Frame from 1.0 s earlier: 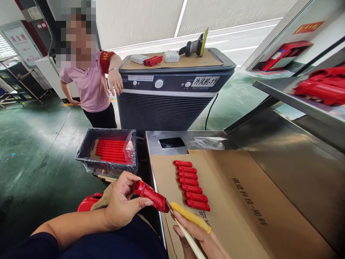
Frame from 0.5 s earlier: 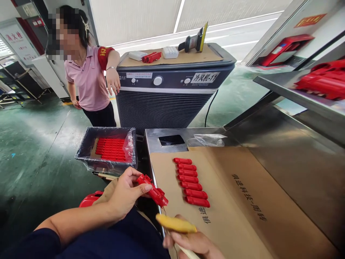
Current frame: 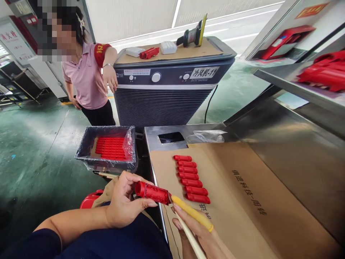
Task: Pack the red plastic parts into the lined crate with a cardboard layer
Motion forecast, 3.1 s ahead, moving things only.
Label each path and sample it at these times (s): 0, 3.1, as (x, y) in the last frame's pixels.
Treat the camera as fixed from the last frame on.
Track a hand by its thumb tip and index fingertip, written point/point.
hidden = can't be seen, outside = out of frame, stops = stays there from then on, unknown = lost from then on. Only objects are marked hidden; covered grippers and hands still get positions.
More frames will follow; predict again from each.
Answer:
red plastic part: (152, 193) (189, 150)
cream utility knife: (188, 233) (235, 228)
left hand: (155, 204)/(140, 184) (193, 154)/(192, 151)

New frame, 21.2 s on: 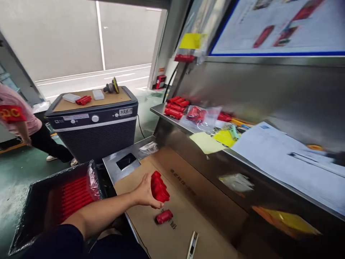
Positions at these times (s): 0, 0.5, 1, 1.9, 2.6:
bunch of four red plastic parts: (159, 187) (192, 235) (195, 237) (249, 176) hidden
left hand: (163, 210)/(155, 172) outside/(193, 191) outside/(200, 190) (226, 237)/(261, 121) unknown

